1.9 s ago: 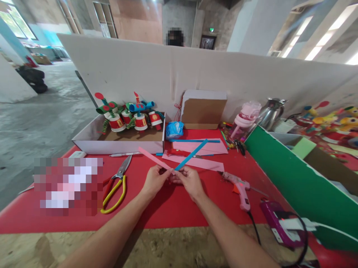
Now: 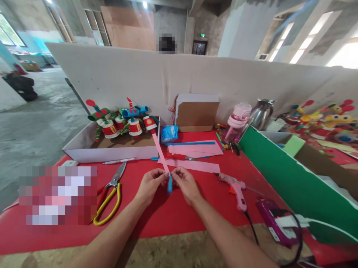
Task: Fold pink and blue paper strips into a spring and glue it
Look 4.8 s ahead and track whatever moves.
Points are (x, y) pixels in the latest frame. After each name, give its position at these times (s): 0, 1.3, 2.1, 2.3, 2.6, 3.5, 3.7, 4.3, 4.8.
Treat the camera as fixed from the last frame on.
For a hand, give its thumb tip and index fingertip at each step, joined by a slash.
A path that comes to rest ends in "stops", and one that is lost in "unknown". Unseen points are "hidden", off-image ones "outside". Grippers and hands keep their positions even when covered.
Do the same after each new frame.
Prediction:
joined pink and blue paper strips: (169, 174) (170, 174) (169, 175) (169, 175) (169, 176) (168, 177) (169, 174) (170, 177) (167, 184)
red-handled cutter: (183, 157) (183, 157) (183, 157) (183, 157) (183, 157) (183, 157) (183, 157) (185, 159) (168, 160)
left hand: (170, 173)/(168, 177) (170, 174)/(167, 178) (169, 173)/(167, 175) (169, 173)/(167, 175) (169, 174)/(167, 176) (166, 169)/(165, 177) (154, 163)/(159, 169) (173, 157)/(175, 155) (164, 170)/(164, 162)
right hand: (171, 172)/(172, 175) (170, 173)/(173, 175) (168, 175)/(171, 175) (168, 175)/(172, 175) (168, 176)/(170, 175) (168, 175)/(169, 177) (170, 174)/(169, 175) (170, 177)/(168, 175) (167, 184)/(166, 183)

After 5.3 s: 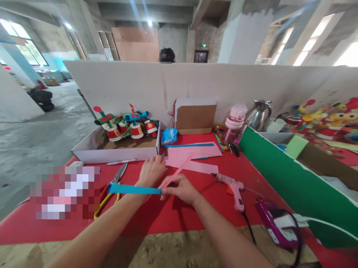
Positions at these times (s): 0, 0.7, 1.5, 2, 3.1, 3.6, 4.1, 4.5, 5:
joined pink and blue paper strips: (161, 191) (164, 191) (180, 166) (172, 170) (171, 169) (171, 171) (171, 169) (171, 168) (166, 163)
wide pink paper strip: (192, 166) (204, 157) stops
left hand: (166, 166)/(165, 165) (189, 156)/(189, 158) (159, 169)/(158, 164) (171, 167)/(171, 170) (171, 169)/(171, 172) (171, 170)/(169, 174) (171, 168)/(171, 172) (172, 167)/(171, 172) (167, 163)/(164, 167)
right hand: (162, 191)/(159, 190) (166, 191)/(163, 191) (179, 163)/(181, 167) (171, 169)/(174, 169) (171, 169)/(173, 170) (169, 173)/(172, 171) (171, 169)/(172, 169) (172, 167)/(172, 169) (197, 155)/(195, 161)

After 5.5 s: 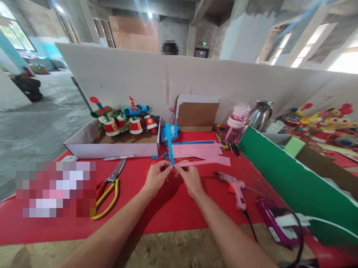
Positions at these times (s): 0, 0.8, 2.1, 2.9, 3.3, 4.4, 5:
joined pink and blue paper strips: (173, 165) (168, 160) (173, 167) stops
left hand: (175, 165)/(172, 169) (169, 160)/(166, 164) (174, 168)/(175, 170) (175, 168)/(176, 169) (175, 165)/(173, 168) (174, 165)/(170, 169) (173, 165)/(169, 169)
right hand: (174, 165)/(175, 167) (195, 155)/(195, 158) (173, 167)/(171, 165) (175, 166)/(172, 166) (173, 166)/(174, 168) (172, 169)/(171, 168) (170, 170)/(170, 169)

